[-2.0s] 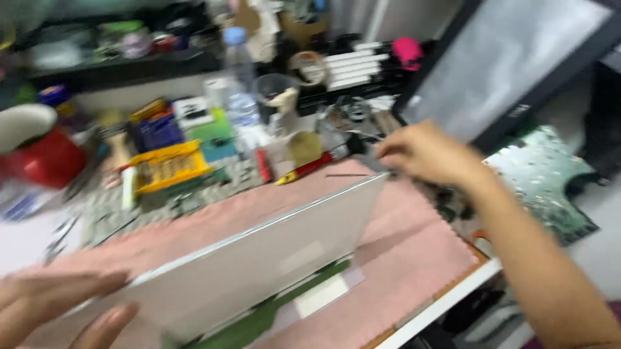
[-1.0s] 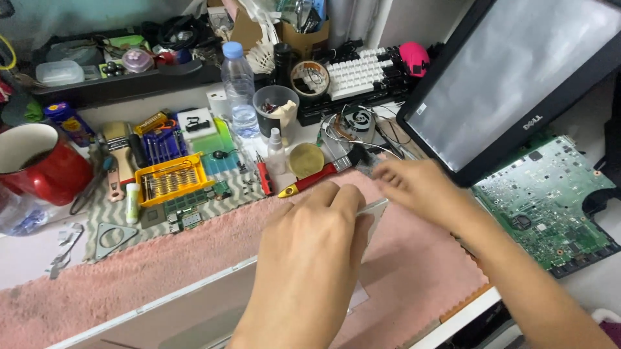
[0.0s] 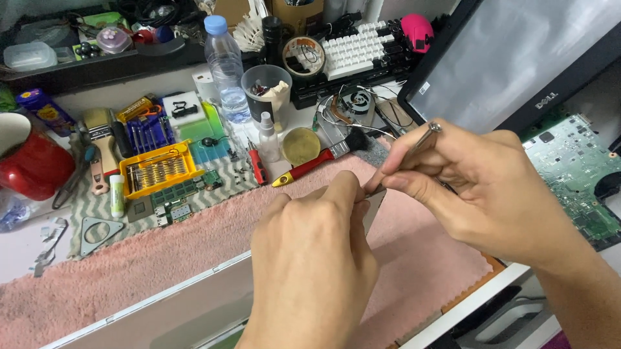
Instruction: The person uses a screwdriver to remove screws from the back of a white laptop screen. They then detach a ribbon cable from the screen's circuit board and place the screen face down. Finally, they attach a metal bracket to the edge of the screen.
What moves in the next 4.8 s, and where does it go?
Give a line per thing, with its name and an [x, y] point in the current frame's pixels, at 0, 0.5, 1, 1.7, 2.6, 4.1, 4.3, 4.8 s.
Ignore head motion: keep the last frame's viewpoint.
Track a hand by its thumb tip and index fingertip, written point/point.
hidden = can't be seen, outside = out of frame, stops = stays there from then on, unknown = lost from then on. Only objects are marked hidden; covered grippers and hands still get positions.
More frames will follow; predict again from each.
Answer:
white laptop screen panel: [223, 308] [230, 305] [217, 335] outside outside outside stops
thin silver screwdriver: [409, 154] [417, 163] [381, 199] [341, 217] [341, 221] [212, 242] [213, 241] [209, 249]
left hand: [355, 211]/[349, 216] [346, 219]/[354, 219] [229, 287]/[224, 290] [290, 269]/[291, 273] [290, 265]/[291, 265] [169, 320]/[176, 316] [171, 316]/[175, 316] [169, 323]/[180, 318]
right hand: [387, 181]/[388, 173] [394, 182]/[385, 181] [359, 222]/[350, 216] [324, 238]/[320, 232] [326, 232]/[316, 246] [212, 259]/[206, 255] [212, 261]/[206, 256] [207, 270]/[208, 265]

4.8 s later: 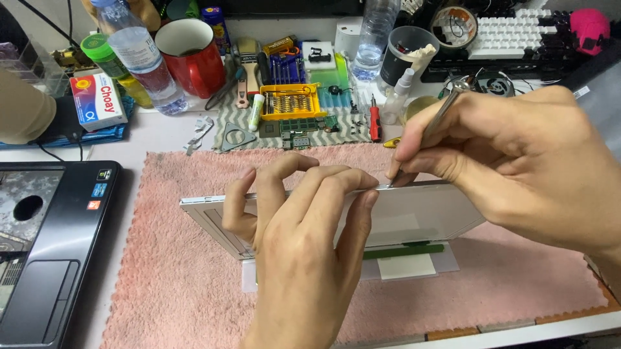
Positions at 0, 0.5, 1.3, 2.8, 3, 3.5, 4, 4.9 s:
white laptop screen panel: [342, 221] [337, 218] [361, 219] [300, 226] [299, 227] [309, 227] [319, 229] [309, 236]
thin silver screwdriver: [427, 134] [426, 131] [429, 138] [328, 130] [326, 131] [317, 135] [309, 139] [282, 123]
left hand: [366, 187]/[368, 190] [364, 185]/[365, 187] [362, 188]/[365, 187] [275, 192]/[271, 193] [275, 194]/[270, 195] [275, 192]/[274, 191] [282, 191]/[277, 188] [234, 203]/[240, 188]
right hand: [404, 158]/[402, 155] [406, 153]/[404, 154] [400, 156]/[398, 161] [312, 154]/[305, 156] [313, 153]/[304, 155] [303, 169]/[302, 160] [298, 167]/[296, 169] [263, 152]/[266, 133]

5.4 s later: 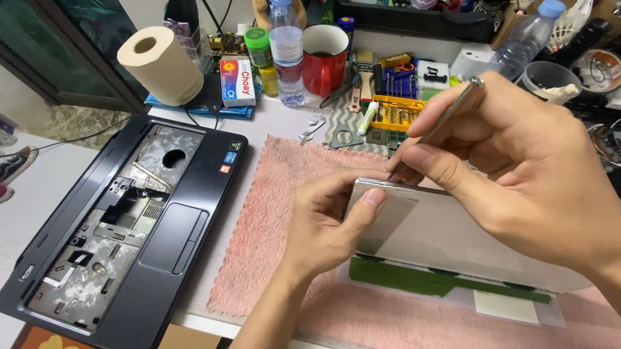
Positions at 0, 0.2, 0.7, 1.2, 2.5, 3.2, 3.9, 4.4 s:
white laptop screen panel: [461, 239] [456, 238] [454, 235] [445, 232] [415, 236] [583, 204] outside outside
thin silver screwdriver: [434, 129] [426, 133] [423, 135] [421, 137] [435, 120] outside hidden hidden
left hand: [380, 192]/[389, 177] [381, 192]/[388, 178] [379, 192]/[387, 178] [380, 190]/[388, 175] [360, 203]/[345, 190] [506, 136]/[497, 127] outside outside
right hand: [410, 156]/[418, 137] [403, 159]/[414, 138] [400, 157]/[408, 146] [400, 156]/[398, 151] [411, 134]/[417, 124] outside unknown

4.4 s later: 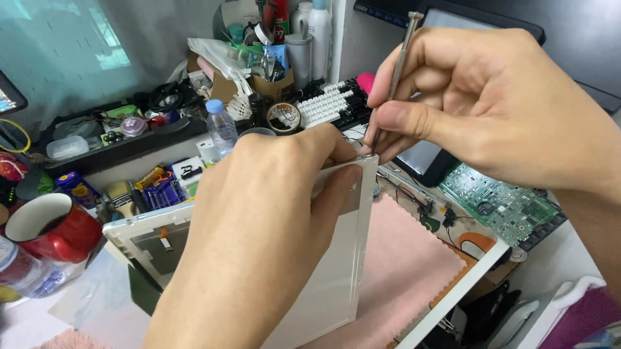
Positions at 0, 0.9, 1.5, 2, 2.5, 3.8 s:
white laptop screen panel: [296, 276] [286, 264] [244, 291] [244, 288] [219, 306] [207, 321]
thin silver screwdriver: [394, 83] [393, 87] [316, 110] [331, 118] [337, 109] [218, 129]
left hand: [346, 174]/[342, 172] [292, 187]/[282, 189] [213, 217]/[223, 219] [215, 217]/[221, 218] [144, 231]/[198, 182] [122, 249]/[159, 228]
right hand: [379, 120]/[371, 104] [380, 109]/[365, 119] [301, 141]/[296, 152] [311, 152]/[309, 164] [321, 145]/[314, 139] [209, 173]/[207, 169]

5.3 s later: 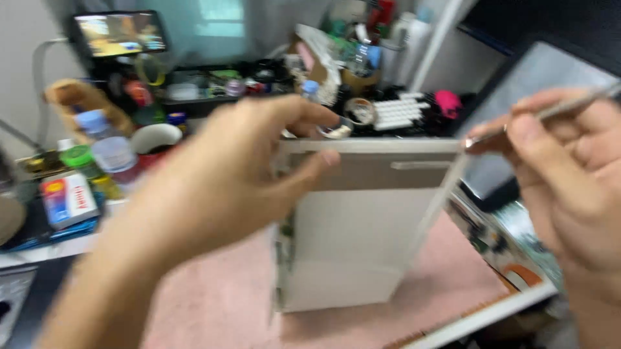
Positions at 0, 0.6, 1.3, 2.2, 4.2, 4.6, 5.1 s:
white laptop screen panel: [354, 228] [434, 183] [381, 164] [341, 202] [335, 204] [335, 210] [351, 213]
thin silver screwdriver: [543, 116] hidden hidden hidden [303, 74] [380, 59] [371, 76]
left hand: [333, 160]/[333, 129] [318, 111]/[301, 93] [275, 263]/[279, 252] [302, 144]/[320, 128] [303, 146]/[314, 139] [315, 151]/[322, 125] [336, 154]/[340, 144]
right hand: [522, 124]/[519, 108] [520, 288]/[501, 272] [440, 206]/[432, 199] [513, 61]/[486, 76] [357, 66]/[363, 68] [353, 57]/[364, 64] [347, 89]/[357, 88]

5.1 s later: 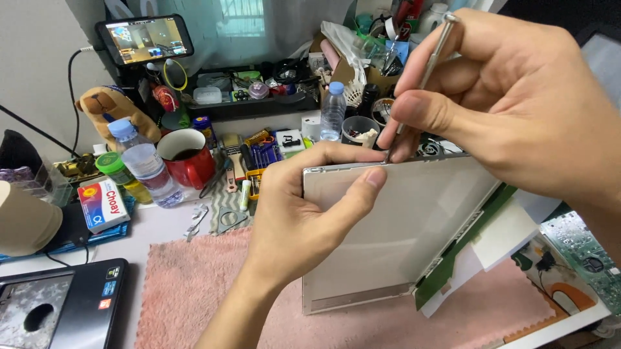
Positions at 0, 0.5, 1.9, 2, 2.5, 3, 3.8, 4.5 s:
white laptop screen panel: [393, 238] [391, 235] [401, 230] [399, 227] [400, 229] [403, 232] [401, 231] [420, 222]
thin silver screwdriver: [420, 85] [422, 90] [585, 29] [616, 40] [573, 78] [573, 80] [568, 77] [564, 78]
left hand: [377, 172]/[381, 160] [376, 169]/[381, 162] [371, 165]/[376, 160] [370, 166]/[375, 161] [366, 164]/[368, 161] [366, 165]/[366, 160] [365, 166]/[366, 160] [477, 160]/[456, 166]
right hand: [391, 100]/[403, 99] [386, 113]/[406, 110] [531, 56]/[540, 62] [560, 62]/[570, 66] [537, 96]/[545, 98] [533, 100]/[538, 102] [531, 97]/[532, 101] [530, 89]/[535, 95]

